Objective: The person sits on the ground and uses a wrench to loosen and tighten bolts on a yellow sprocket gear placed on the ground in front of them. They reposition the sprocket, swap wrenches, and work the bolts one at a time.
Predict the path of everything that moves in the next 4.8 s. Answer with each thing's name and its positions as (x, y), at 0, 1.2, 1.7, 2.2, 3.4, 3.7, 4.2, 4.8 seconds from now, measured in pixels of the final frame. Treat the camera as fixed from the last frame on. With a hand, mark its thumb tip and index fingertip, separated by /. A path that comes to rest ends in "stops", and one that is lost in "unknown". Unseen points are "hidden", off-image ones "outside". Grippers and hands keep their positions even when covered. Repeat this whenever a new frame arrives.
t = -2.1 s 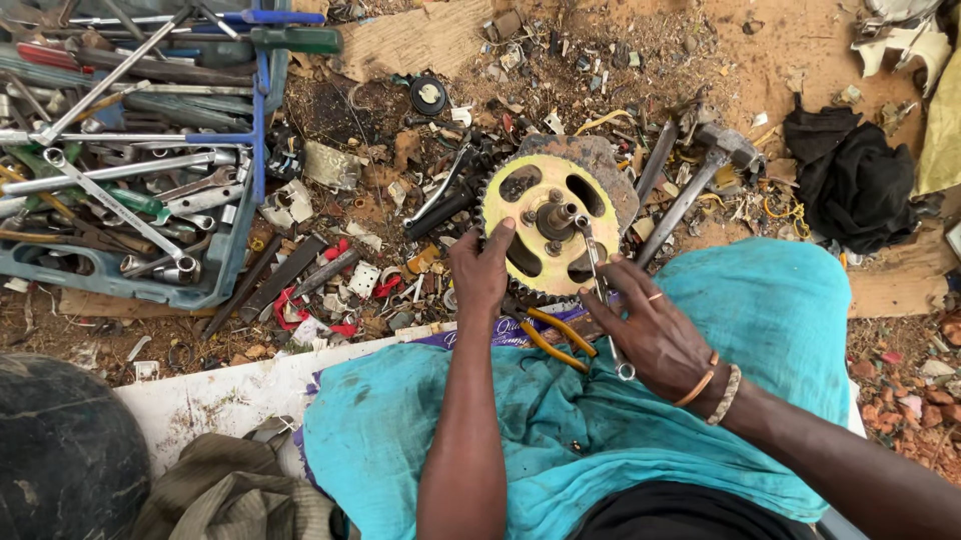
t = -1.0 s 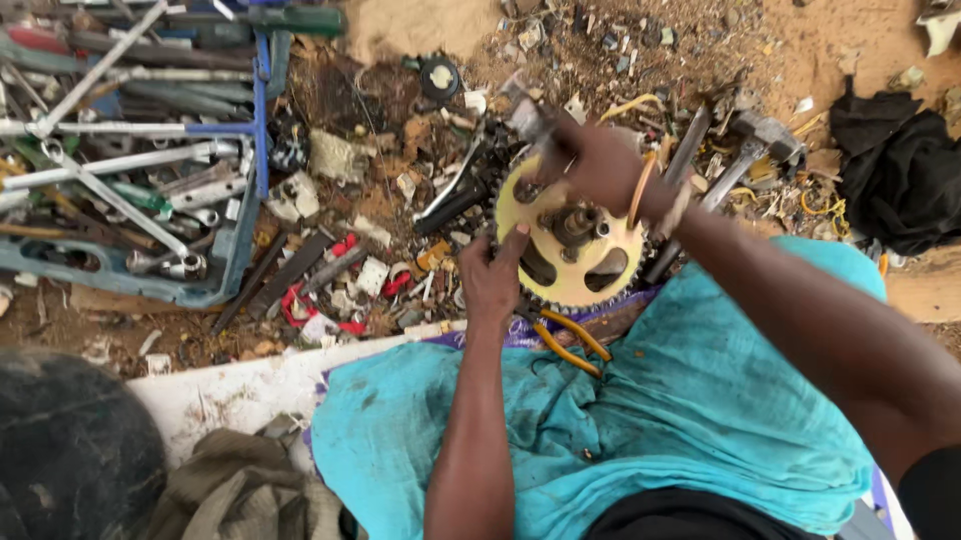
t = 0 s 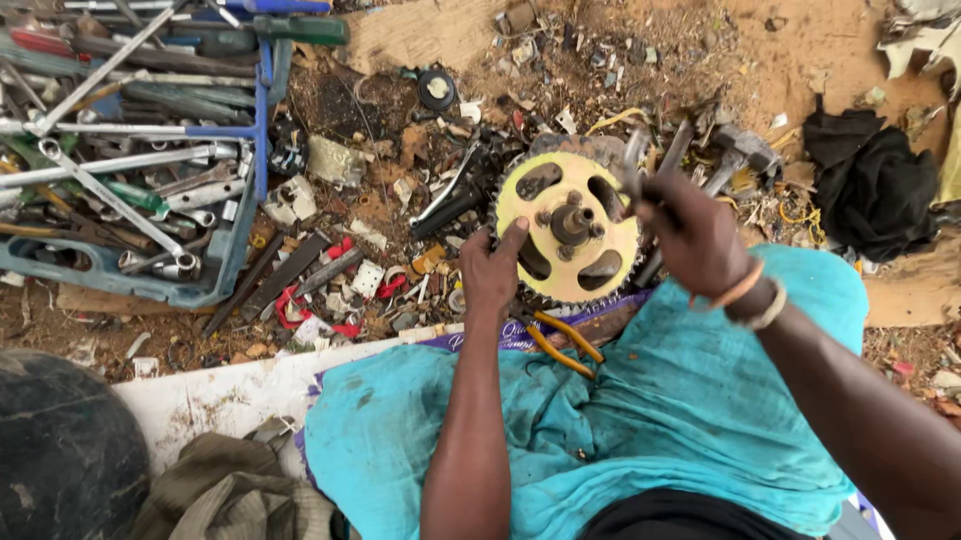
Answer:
silver ring wrench: (635, 172) (614, 311) (631, 160) (639, 194) (605, 203) (604, 207) (610, 209) (639, 207)
right hand: (640, 211)/(632, 189) (573, 319)/(586, 305) (643, 168)/(622, 158) (626, 215)/(630, 208) (590, 228)/(602, 205) (593, 230)/(605, 214) (589, 235)/(603, 216) (623, 216)/(628, 213)

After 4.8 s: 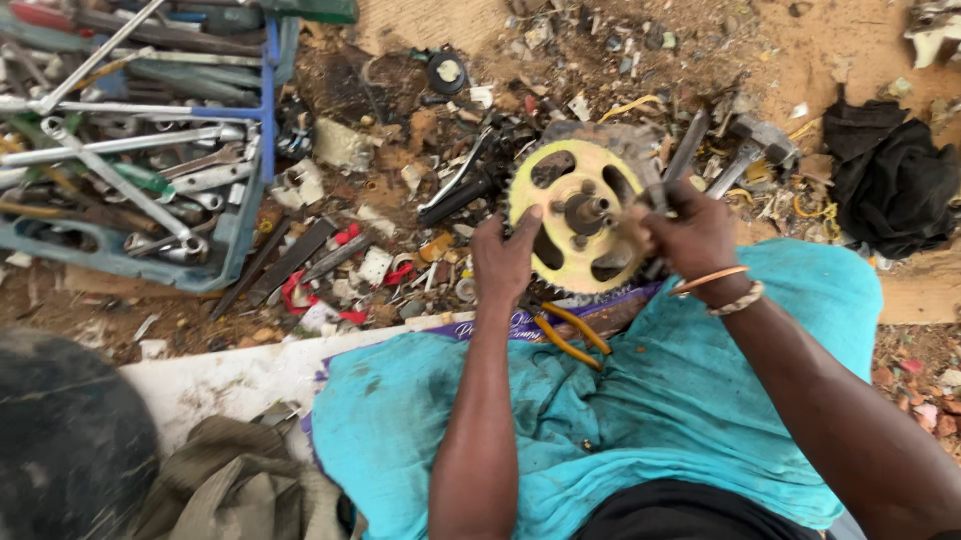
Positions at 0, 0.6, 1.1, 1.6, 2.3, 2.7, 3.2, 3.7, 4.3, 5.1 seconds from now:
yellow sprocket gear: (580, 216) (585, 152) (583, 209) (585, 209) (588, 209) (610, 178) (604, 196) (602, 206) (603, 208) (619, 209)
silver ring wrench: (658, 202) (402, 280) (713, 329) (666, 334) (682, 267) (729, 208) (710, 290) (652, 329) (608, 308) (677, 287)
left hand: (536, 216)/(529, 234) (536, 180)/(532, 179) (515, 214)/(511, 215) (510, 205)/(507, 200) (515, 195)/(527, 193) (529, 188)/(518, 181) (548, 211)/(546, 201) (543, 231)/(551, 231) (545, 228)/(555, 234) (615, 277)/(599, 248)
right hand: (641, 212)/(646, 207) (408, 336)/(381, 291) (715, 337)/(701, 309) (663, 321)/(645, 330) (680, 249)/(666, 249) (695, 217)/(704, 206) (710, 272)/(690, 265) (657, 315)/(636, 308) (616, 291)/(600, 295) (669, 276)/(658, 264)

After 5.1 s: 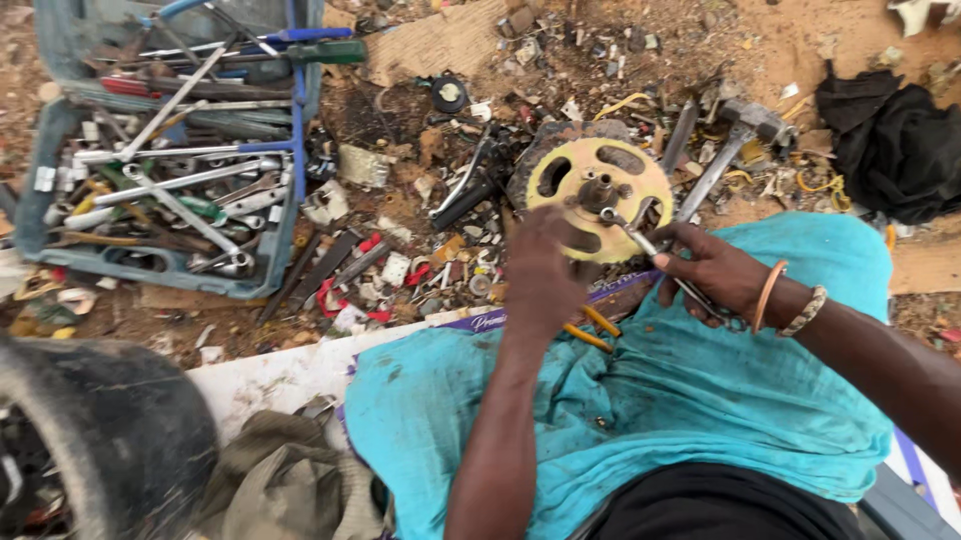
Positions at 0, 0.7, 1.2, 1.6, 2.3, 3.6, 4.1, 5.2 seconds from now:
yellow sprocket gear: (599, 199) (601, 186) (604, 160) (617, 156) (625, 151) (610, 153) (614, 149) (595, 162)
silver ring wrench: (668, 270) (654, 245) (685, 124) (724, 74) (735, 77) (742, 67) (740, 57) (696, 90)
dark flat metal bar: (677, 139) (677, 139) (677, 139) (677, 139) (713, 119) outside hidden (764, 66)
left hand: (603, 263)/(585, 237) (614, 233)/(621, 202) (639, 169)/(634, 154) (620, 153)/(615, 145) (621, 156)/(623, 155) (630, 135)/(627, 141) (625, 142)/(631, 152) (612, 161)/(617, 166)
right hand: (657, 259)/(650, 252) (670, 274)/(644, 215) (704, 140)/(666, 133) (792, 119)/(800, 109) (655, 156)/(694, 98) (947, 90)/outside outside (769, 109)/(784, 109)

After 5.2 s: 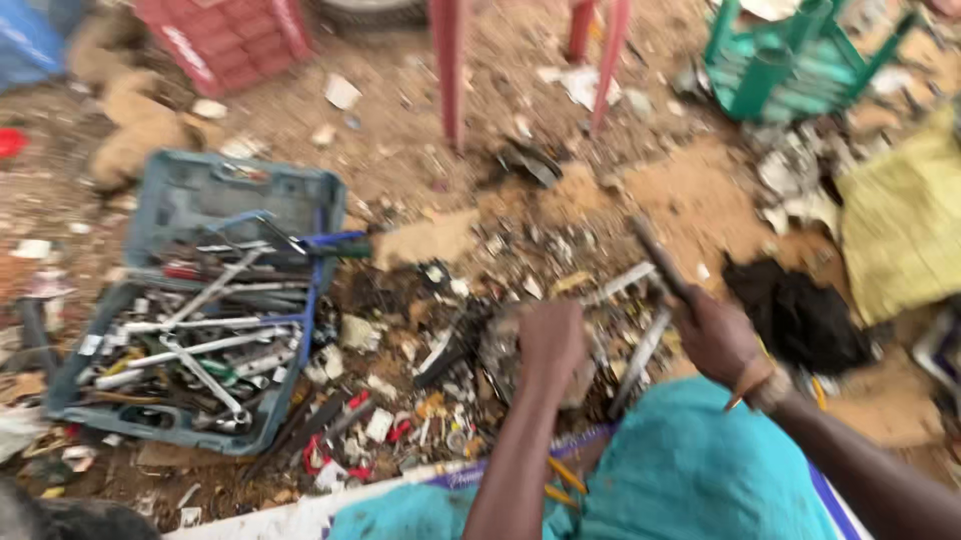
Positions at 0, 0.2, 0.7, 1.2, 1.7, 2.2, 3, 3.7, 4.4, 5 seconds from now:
yellow sprocket gear: (550, 337) (548, 338) (555, 333) (546, 331) (541, 353) (541, 359) (547, 357) stops
silver ring wrench: (619, 285) (620, 282) (598, 308) (611, 305) (583, 356) (596, 346) (612, 362) (551, 429) (613, 398) (629, 322)
dark flat metal bar: (664, 270) (707, 262) (656, 279) (661, 318) (668, 338) stops
left hand: (564, 336)/(567, 341) (566, 337)/(564, 342) (559, 340)/(557, 340) (559, 360)/(562, 335) (554, 420)/(548, 387) (510, 382)/(491, 361) (517, 379)/(507, 359) (513, 377)/(504, 350) (511, 379)/(485, 364) (513, 375)/(492, 362)
right hand: (673, 301)/(685, 300) (689, 299)/(693, 298) (654, 288)/(664, 303) (681, 288)/(693, 279) (603, 351)/(613, 344) (593, 352)/(607, 335) (627, 384)/(628, 364) (553, 426)/(541, 436) (626, 417)/(630, 413) (648, 334)/(646, 347)

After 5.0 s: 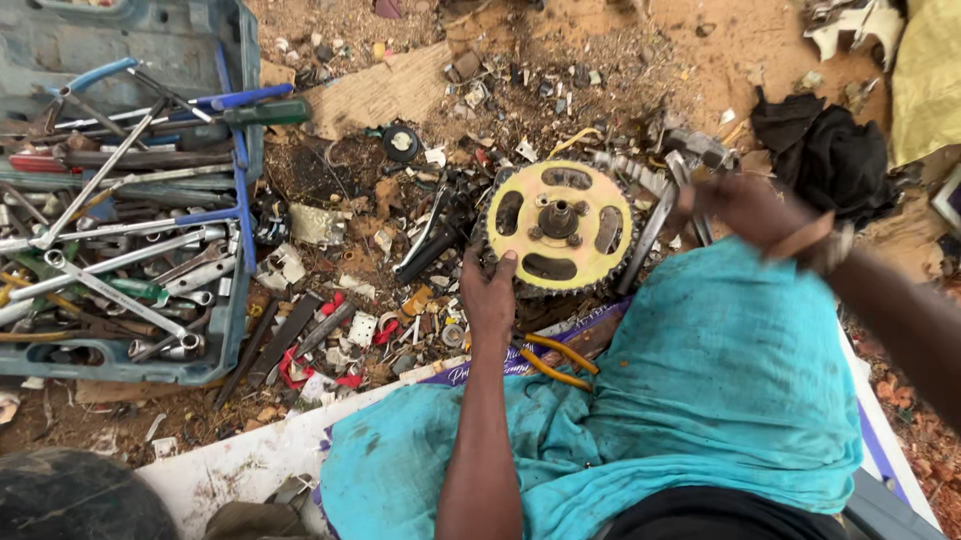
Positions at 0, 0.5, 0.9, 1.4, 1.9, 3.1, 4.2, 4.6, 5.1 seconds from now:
silver ring wrench: (653, 180) (583, 318) (544, 297) (557, 310) (638, 240) (582, 309) (608, 307) (606, 185) (631, 309)
left hand: (514, 254)/(485, 238) (502, 249)/(499, 246) (502, 253)/(506, 252) (506, 246)/(502, 246) (513, 251)/(509, 255) (509, 242)/(483, 241) (518, 249)/(500, 246) (518, 250)/(510, 251) (510, 245)/(481, 250)
right hand: (680, 194)/(670, 208) (582, 328)/(567, 331) (533, 305)/(520, 306) (553, 311)/(545, 330) (668, 255)/(663, 245) (583, 308)/(578, 310) (610, 306)/(607, 335) (647, 160)/(633, 153) (633, 315)/(621, 312)

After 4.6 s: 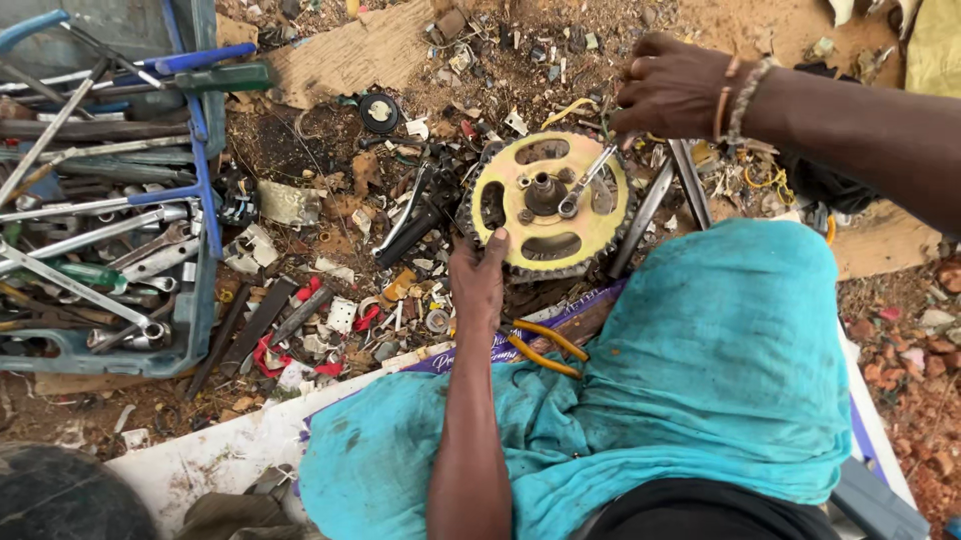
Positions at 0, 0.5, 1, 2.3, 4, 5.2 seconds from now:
silver ring wrench: (601, 162) (625, 297) (559, 293) (639, 198) (639, 208) (578, 293)
left hand: (507, 233)/(498, 231) (499, 227)/(467, 230) (496, 226)/(504, 229) (505, 236)/(504, 251) (537, 206)/(509, 175) (539, 209)/(517, 175)
right hand: (645, 136)/(630, 127) (626, 304)/(614, 299) (554, 292)/(544, 291) (685, 214)/(700, 196) (646, 210)/(642, 215) (580, 278)/(572, 295)

